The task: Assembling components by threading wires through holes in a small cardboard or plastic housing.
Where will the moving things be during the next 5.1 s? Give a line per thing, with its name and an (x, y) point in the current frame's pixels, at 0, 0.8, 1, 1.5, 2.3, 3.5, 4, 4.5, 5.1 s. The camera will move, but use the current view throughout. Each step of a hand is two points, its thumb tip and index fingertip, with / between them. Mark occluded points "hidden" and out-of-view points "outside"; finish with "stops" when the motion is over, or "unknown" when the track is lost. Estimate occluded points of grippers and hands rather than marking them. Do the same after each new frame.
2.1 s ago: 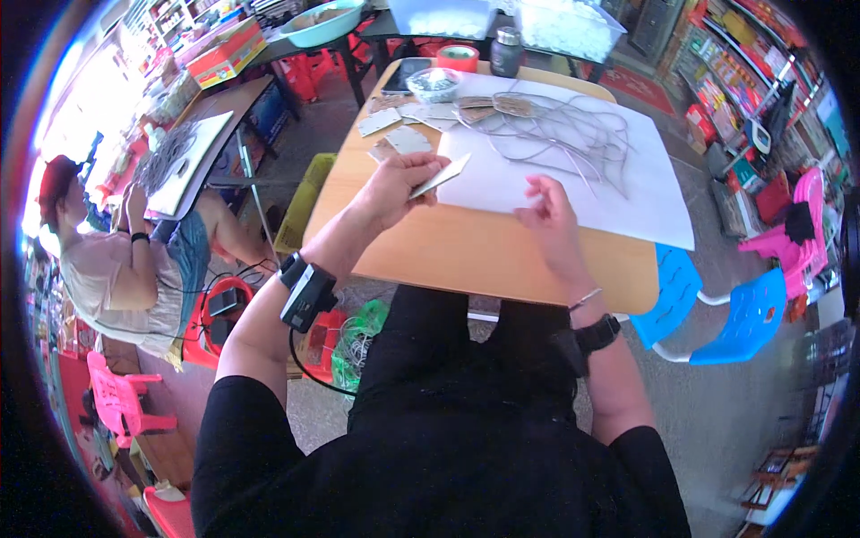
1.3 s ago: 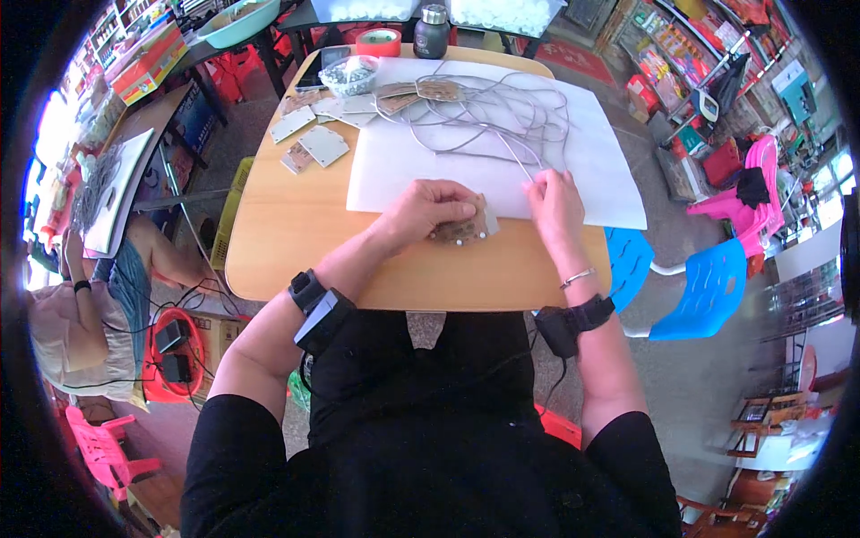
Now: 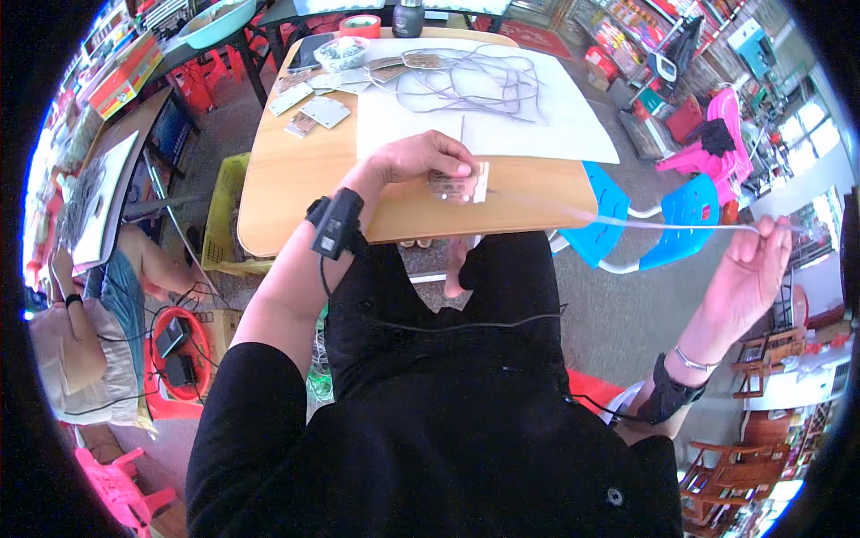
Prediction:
small brown and white patterned card housing: (461, 183) (451, 147) (455, 148) (451, 145) (447, 138) stops
grey cord: (618, 222) (491, 205) (491, 206) (492, 198) (493, 189) (483, 192) (493, 180) (491, 199) (487, 181)
left hand: (467, 170)/(473, 171) (455, 141)/(452, 136) (456, 144)/(454, 136) (449, 144)/(449, 136) (450, 138)/(452, 132) (447, 137)/(446, 129) (447, 134)/(448, 126) stops
right hand: (780, 239)/(779, 214) (473, 148)/(476, 151) (470, 151)/(470, 154) (471, 151)/(465, 159) (471, 146)/(471, 155) (464, 137)/(463, 147) (472, 129)/(468, 141) (471, 128)/(470, 136) (463, 128)/(465, 134)

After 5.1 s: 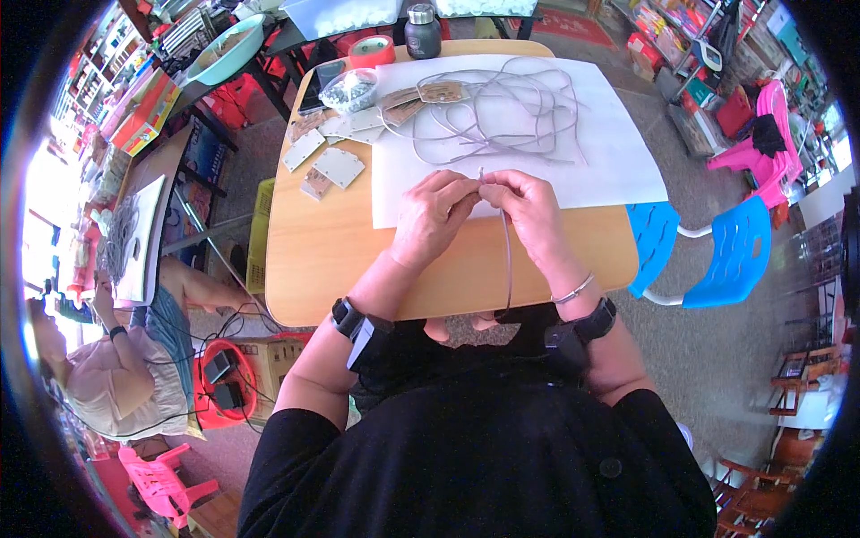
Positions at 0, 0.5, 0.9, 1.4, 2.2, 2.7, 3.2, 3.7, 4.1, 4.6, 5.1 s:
small brown and white patterned card housing: (468, 192) (458, 179) (434, 162) (434, 162) (456, 172) (450, 228) (457, 236) (470, 208) (479, 219) (484, 188) (483, 201)
grey cord: (509, 262) (476, 247) (456, 242) (504, 237) (567, 159) (571, 183) (556, 188) (530, 189) (554, 178) (564, 175) (572, 175)
left hand: (475, 197)/(476, 188) (455, 182)/(453, 178) (428, 169)/(427, 163) (425, 167)/(424, 161) (446, 165)/(441, 156) (449, 222)/(453, 217) (457, 228)/(460, 219) (469, 204)/(470, 191) (484, 207)/(482, 198) (462, 177)/(476, 193) (467, 191)/(483, 197)
right hand: (486, 186)/(490, 191) (620, 149)/(618, 149) (532, 236)/(533, 230) (494, 315)/(478, 309) (695, 164)/(691, 154) (665, 154)/(660, 152) (640, 149)/(639, 151) (566, 162)/(566, 168) (501, 200)/(501, 204) (529, 197)/(530, 196) (507, 213)/(495, 183)

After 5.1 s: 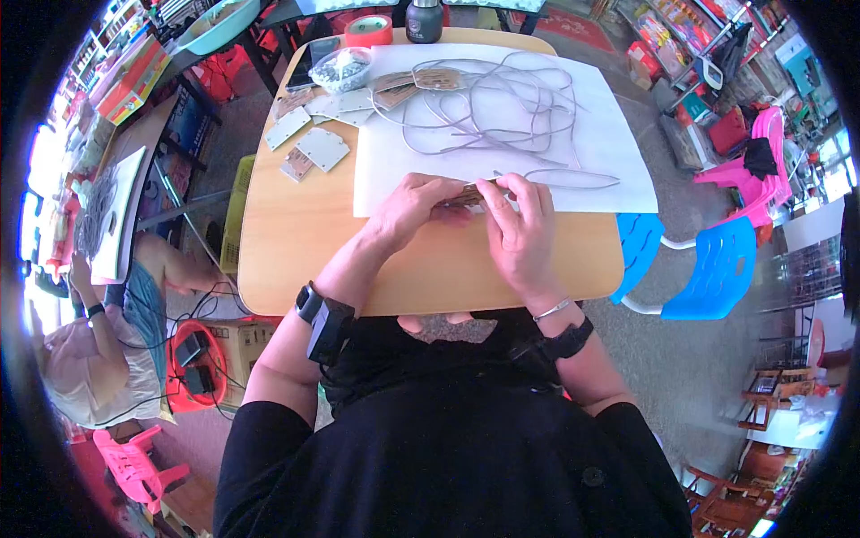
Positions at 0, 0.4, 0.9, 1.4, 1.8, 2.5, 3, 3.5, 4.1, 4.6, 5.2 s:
small brown and white patterned card housing: (470, 196) (453, 198) (472, 194) (469, 194) (472, 193) (475, 200) (483, 216) (487, 223) (485, 233) (484, 233) (481, 221)
grey cord: (564, 178) (551, 174) (527, 177) (548, 173) (554, 189) (533, 217) (502, 238) (512, 269) (505, 280) (501, 290) (492, 289)
left hand: (455, 184)/(469, 192) (443, 181)/(463, 190) (449, 181)/(459, 190) (445, 178)/(456, 186) (450, 176)/(460, 187) (454, 184)/(465, 193) (466, 200)/(468, 210) (468, 199)/(472, 213) (472, 204)/(473, 218) (473, 209)/(471, 218) (469, 211)/(478, 208)
right hand: (494, 211)/(486, 179) (479, 216)/(476, 192) (542, 190)/(545, 178) (592, 167)/(602, 186) (604, 161)/(605, 165) (545, 166)/(533, 163) (505, 197)/(498, 190) (500, 213)/(490, 213) (497, 220)/(490, 217) (491, 224)/(486, 219) (499, 210)/(499, 211)

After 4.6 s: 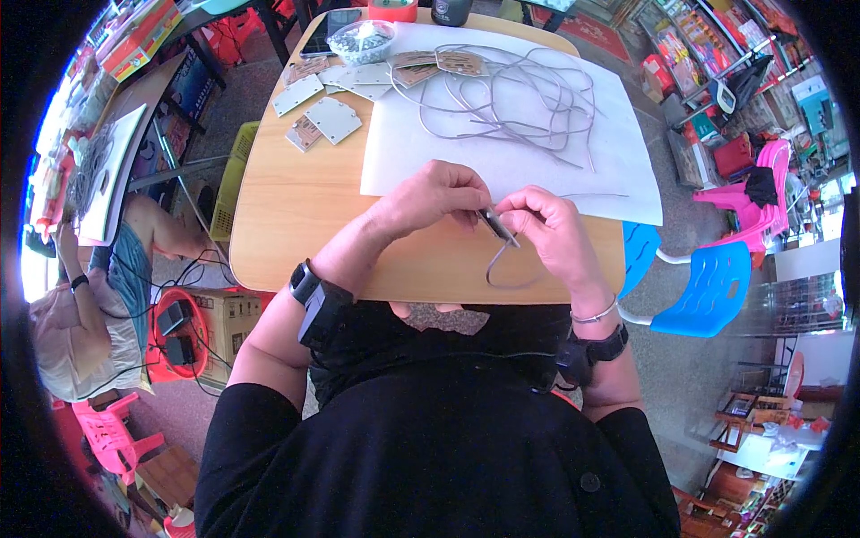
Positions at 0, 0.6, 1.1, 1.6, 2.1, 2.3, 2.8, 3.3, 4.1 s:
right hand: (506, 218)/(501, 212) (515, 205)/(514, 206) (515, 200)/(507, 201) (507, 209)/(497, 213) stops

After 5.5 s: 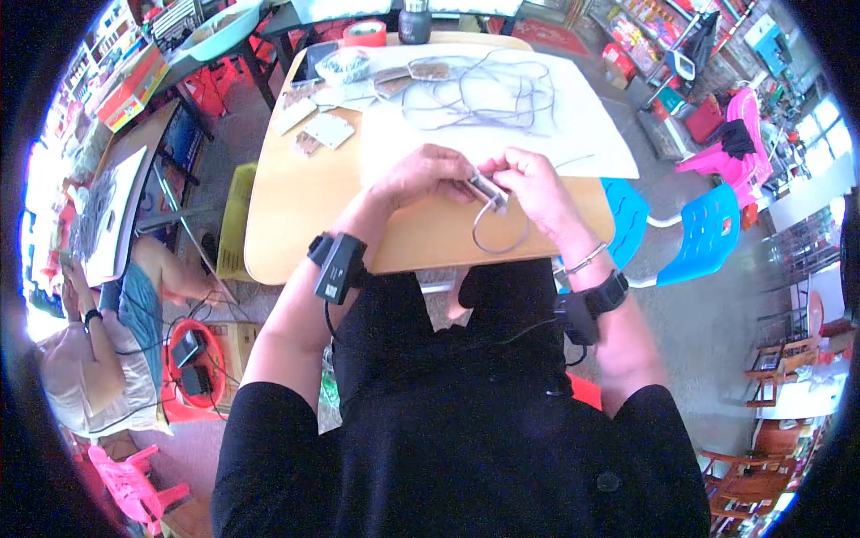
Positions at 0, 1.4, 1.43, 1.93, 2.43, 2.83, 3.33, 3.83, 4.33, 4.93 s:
small brown and white patterned card housing: (485, 190) (497, 180) (497, 180) (479, 174) (482, 170) (484, 167) (490, 153) (492, 163) (478, 168) (481, 166)
grey cord: (496, 252) (500, 244) (500, 244) (488, 210) (571, 179) (485, 139) (449, 169) (460, 183) (466, 180) (516, 138)
left hand: (470, 169)/(475, 179) (475, 162)/(489, 161) (476, 161)/(490, 161) (477, 160)/(484, 163) (477, 159)/(483, 161) (474, 152)/(476, 154) (466, 134)/(475, 141) (471, 155)/(478, 156) (461, 162)/(468, 163) (450, 170)/(463, 170)
right hand: (495, 175)/(484, 172) (528, 199)/(530, 190) (530, 198)/(532, 187) (490, 175)/(491, 166) (473, 147)/(481, 147) (482, 111)/(476, 122) (544, 99)/(542, 95) (512, 167)/(519, 160) (490, 181)/(501, 160) (472, 210)/(466, 191)

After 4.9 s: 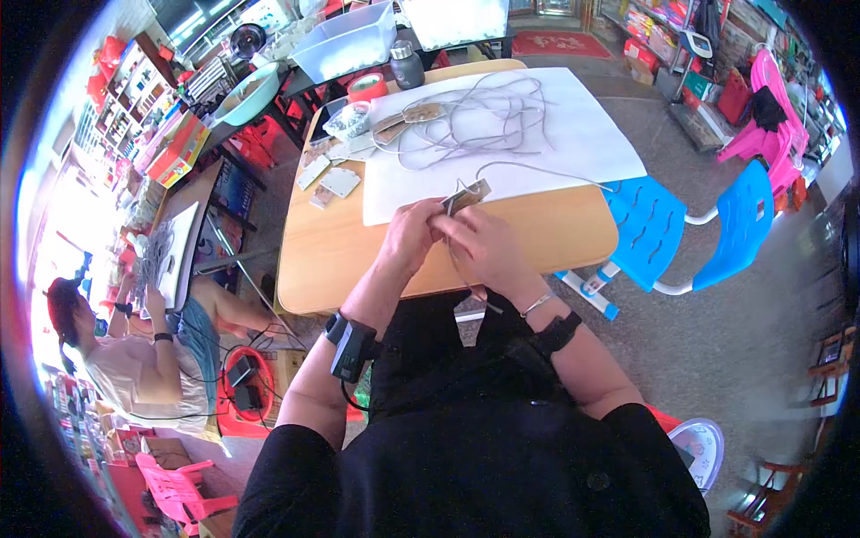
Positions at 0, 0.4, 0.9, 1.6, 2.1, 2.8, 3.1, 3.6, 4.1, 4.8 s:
small brown and white patterned card housing: (466, 198) (461, 205) (477, 224) (478, 227) (481, 231) (487, 230) (490, 241) (489, 237) (491, 248) (485, 256)
grey cord: (490, 165) (462, 287) (459, 225) (522, 196) (544, 189) (524, 198) (512, 196) (534, 155) (492, 217) (496, 239)
left hand: (437, 205)/(452, 204) (435, 206)/(446, 211) (446, 223)/(465, 224) (442, 215)/(446, 207) (456, 233)/(457, 213) (466, 238)/(464, 225) (472, 243)/(473, 231) stops
right hand: (454, 240)/(443, 224) (445, 271)/(437, 262) (490, 220)/(490, 216) (501, 224)/(501, 224) (494, 231)/(494, 230) (506, 228)/(506, 229) (518, 190)/(508, 199) (594, 60)/(576, 57) (506, 205)/(499, 203) (499, 229)/(498, 225)

